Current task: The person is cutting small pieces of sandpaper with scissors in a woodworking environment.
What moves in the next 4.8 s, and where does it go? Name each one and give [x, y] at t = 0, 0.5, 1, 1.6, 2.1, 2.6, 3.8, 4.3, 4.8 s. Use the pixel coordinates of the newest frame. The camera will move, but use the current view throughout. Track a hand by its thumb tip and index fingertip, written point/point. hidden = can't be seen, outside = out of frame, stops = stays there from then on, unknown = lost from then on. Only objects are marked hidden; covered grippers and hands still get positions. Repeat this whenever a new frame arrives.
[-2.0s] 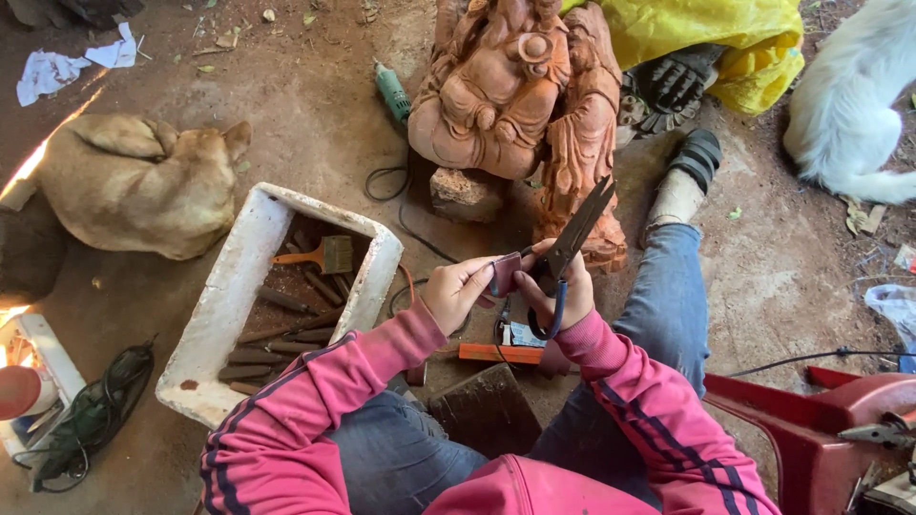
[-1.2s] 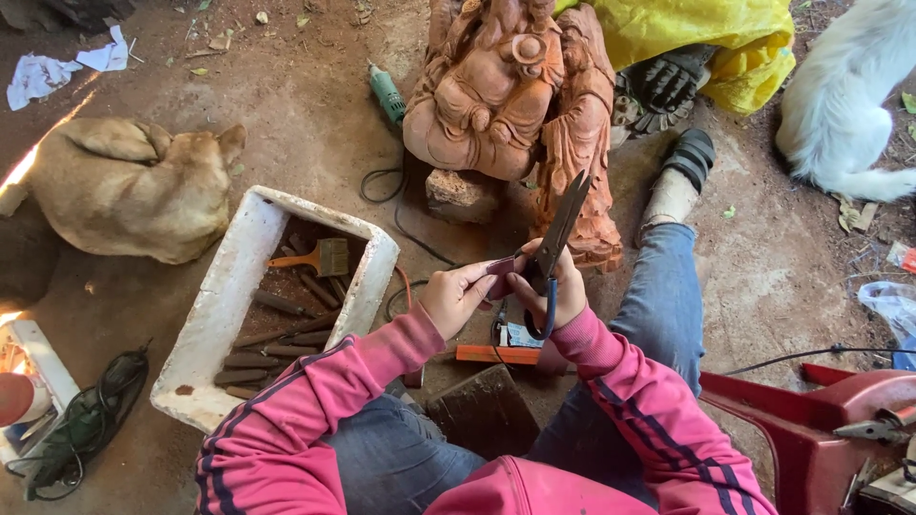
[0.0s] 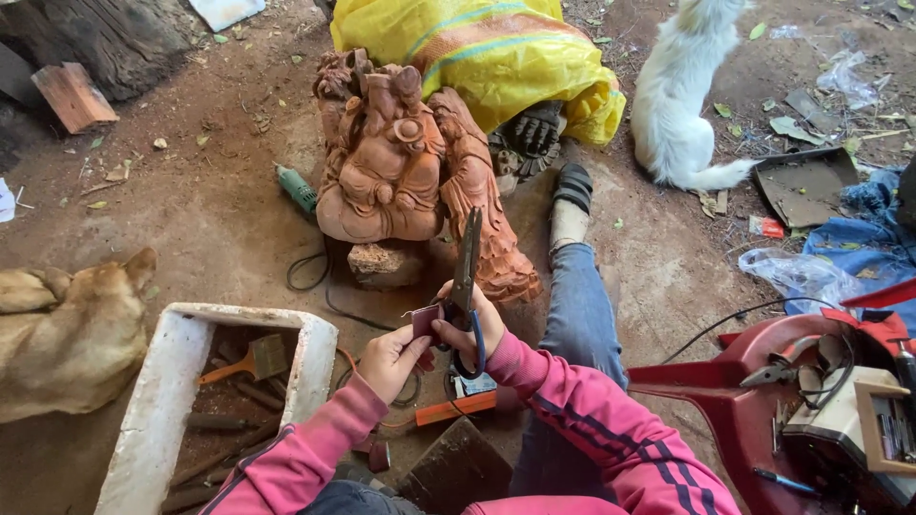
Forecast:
large blue-handled scissors: [462, 299] [459, 299] [449, 305] [451, 296] [429, 328] [425, 340] [433, 311] stops
folded maroon sandpaper piece: [426, 320] [422, 316] [413, 322] [406, 315] [378, 301] [378, 307] [389, 295] [393, 293] [400, 294]
left hand: [426, 337]/[436, 337] [424, 334]/[434, 327] [423, 327]/[417, 321] [412, 319]/[403, 318] [379, 304]/[372, 304] [380, 306]/[372, 308] [392, 303]/[386, 298] [396, 308]/[393, 293] [403, 310]/[399, 295]
right hand: [431, 325]/[437, 297] [427, 340]/[432, 305] [426, 341]/[428, 309] [427, 333]/[431, 304] [421, 358]/[414, 322] [415, 361]/[407, 331] [437, 339]/[430, 324] stops

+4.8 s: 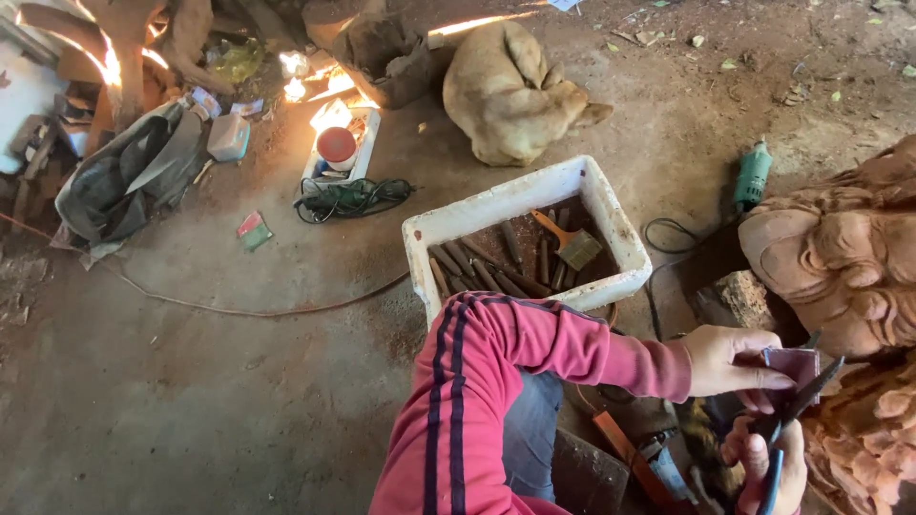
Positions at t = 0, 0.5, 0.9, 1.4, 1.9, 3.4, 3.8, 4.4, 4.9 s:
large blue-handled scissors: [784, 419] [779, 414] [762, 428] [755, 412] [751, 415] [740, 411] stops
folded maroon sandpaper piece: [792, 373] [790, 369] [784, 364] [772, 344] [774, 343] [787, 366] stops
left hand: [776, 386]/[785, 371] [775, 384]/[776, 372] [761, 384]/[772, 369] [752, 351]/[752, 340] [758, 355]/[744, 369] [762, 363]/[740, 377] stops
right hand: [757, 438]/[757, 409] [753, 430]/[755, 413] [741, 430]/[747, 406] [727, 415]/[728, 392] [724, 422]/[731, 397] [715, 425]/[716, 397] [716, 424]/[719, 393] [713, 424]/[717, 405] [712, 423]/[716, 407]

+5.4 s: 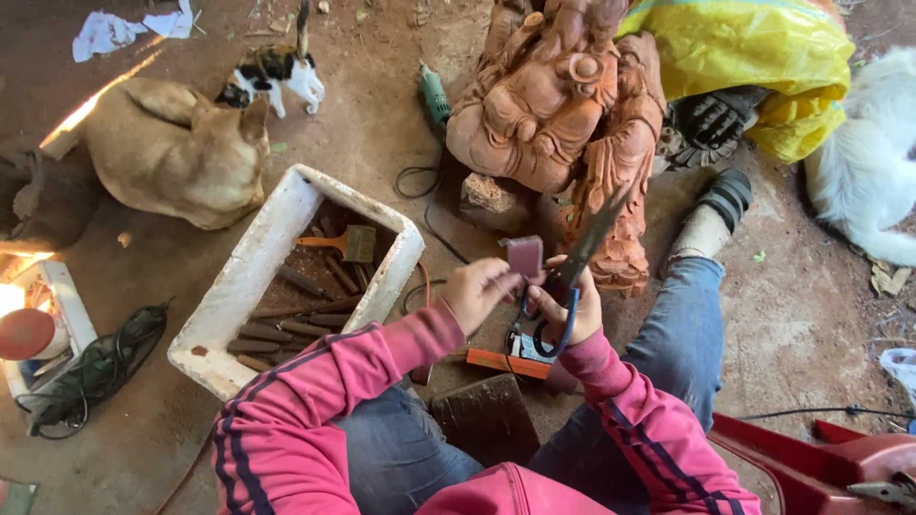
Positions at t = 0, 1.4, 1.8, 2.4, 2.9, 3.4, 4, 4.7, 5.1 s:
large blue-handled scissors: [571, 272] [527, 289] [525, 295] [526, 292] [562, 275] [586, 265] [582, 274] [574, 275] [561, 287]
folded maroon sandpaper piece: [524, 257] [491, 252] [497, 260] [499, 259] [500, 257] [520, 278] [529, 288] [541, 287] [531, 288]
left hand: [516, 272]/[512, 278] [500, 253]/[493, 246] [505, 266]/[497, 255] [503, 258]/[497, 252] [504, 256]/[495, 249] [523, 280]/[516, 270] [530, 292]/[531, 272] [531, 302]/[531, 299] [520, 297]/[523, 297]
right hand: [532, 290]/[547, 263] [519, 310]/[509, 290] [509, 314]/[506, 295] [523, 306]/[511, 285] [535, 298]/[540, 269] [541, 292]/[557, 260] [538, 292]/[554, 266] [536, 300]/[550, 268] [526, 299]/[544, 271]

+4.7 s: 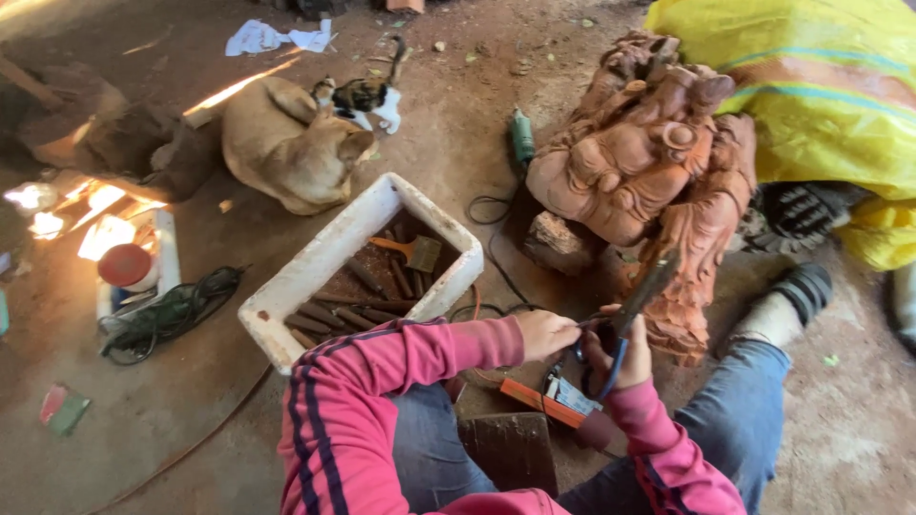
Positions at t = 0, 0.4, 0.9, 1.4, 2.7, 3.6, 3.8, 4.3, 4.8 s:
large blue-handled scissors: [624, 320] [610, 329] [625, 317] [619, 320] [630, 320] [572, 331] stops
folded maroon sandpaper piece: [588, 326] [603, 320] [606, 326] [616, 316] [620, 305] [578, 270] stops
left hand: [578, 338]/[576, 337] [567, 331]/[569, 333] [567, 319]/[552, 345] [575, 304]/[589, 320] [576, 314]/[570, 306] [557, 280]/[548, 275] [557, 281]/[547, 278] stops
right hand: [582, 338]/[601, 309] [573, 333]/[595, 310] [593, 335]/[605, 309] [575, 334]/[593, 309] [584, 332]/[611, 309] [555, 345]/[557, 320] [553, 344]/[555, 317] [554, 341]/[555, 326] [554, 342]/[552, 318]

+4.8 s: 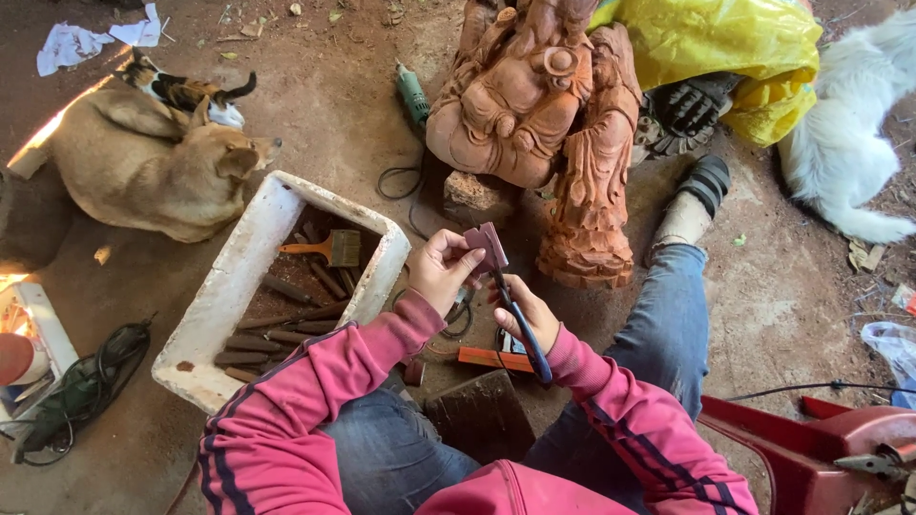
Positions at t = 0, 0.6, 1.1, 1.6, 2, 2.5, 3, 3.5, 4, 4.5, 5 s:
large blue-handled scissors: [507, 295] [507, 293] [509, 293] [513, 295] [508, 298] [609, 262] [631, 255] [638, 250] [635, 248] [561, 273] [548, 278]
folded maroon sandpaper piece: [485, 248] [489, 246] [491, 260] [495, 269] [482, 237] [475, 266] [523, 258] [537, 245] [537, 245] hidden hidden
sandpaper strip with light blue backing: [514, 343] [514, 343] [514, 343] [514, 343] [514, 343] [514, 343] [514, 343] [519, 342] [542, 331] [501, 315] [500, 317]
left hand: [480, 249]/[468, 247] [484, 253]/[474, 254] [488, 262]/[477, 262] [494, 274]/[481, 275] [473, 252]/[464, 256] [467, 291]/[456, 289] [510, 288]/[505, 284] [565, 372]/[555, 341] [547, 318]/[551, 312] [501, 297]/[513, 294] [504, 281]/[524, 279]
right hand: [490, 308]/[485, 283] [495, 308]/[497, 295] [498, 308]/[495, 296] [492, 311]/[491, 294] [498, 319]/[498, 293] [605, 266]/[586, 260] [628, 264]/[605, 256] [634, 260]/[613, 248] [600, 254]/[603, 244] [536, 293]/[547, 266] [517, 301]/[525, 274]

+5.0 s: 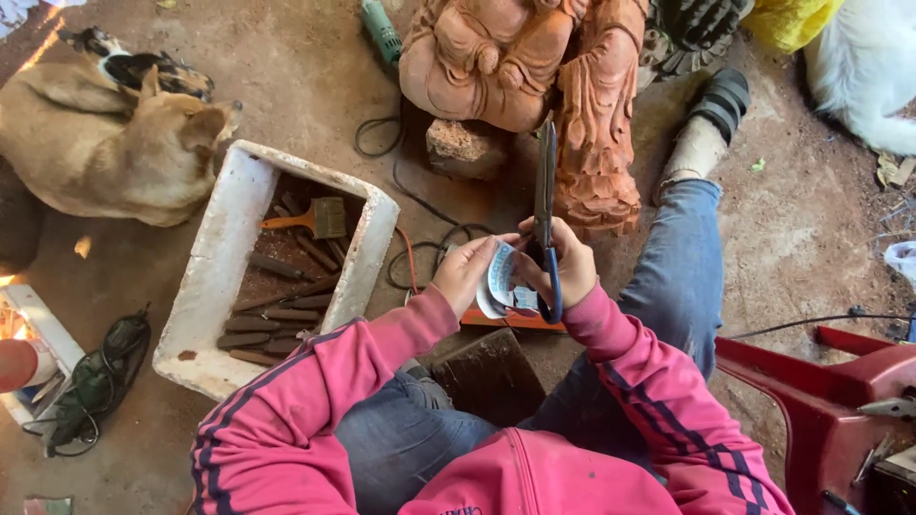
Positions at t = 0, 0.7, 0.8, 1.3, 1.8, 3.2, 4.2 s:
large blue-handled scissors: [545, 232] [554, 224] [554, 225] [546, 220] [545, 217] [581, 209] [550, 249]
sandpaper strip with light blue backing: [497, 278] [487, 278] [488, 279] [487, 278] [487, 274] [511, 248] [511, 231]
left hand: [498, 239]/[520, 234] [502, 247]/[521, 239] [504, 246]/[519, 240] [501, 245]/[513, 241] [498, 233]/[513, 242] [498, 275]/[509, 241] [511, 252]/[516, 225]
right hand: [513, 260]/[520, 229] [512, 242]/[531, 215] [514, 243]/[531, 218] [507, 244]/[527, 216] [508, 246]/[530, 213] [543, 233]/[560, 201] [516, 257]/[527, 235]

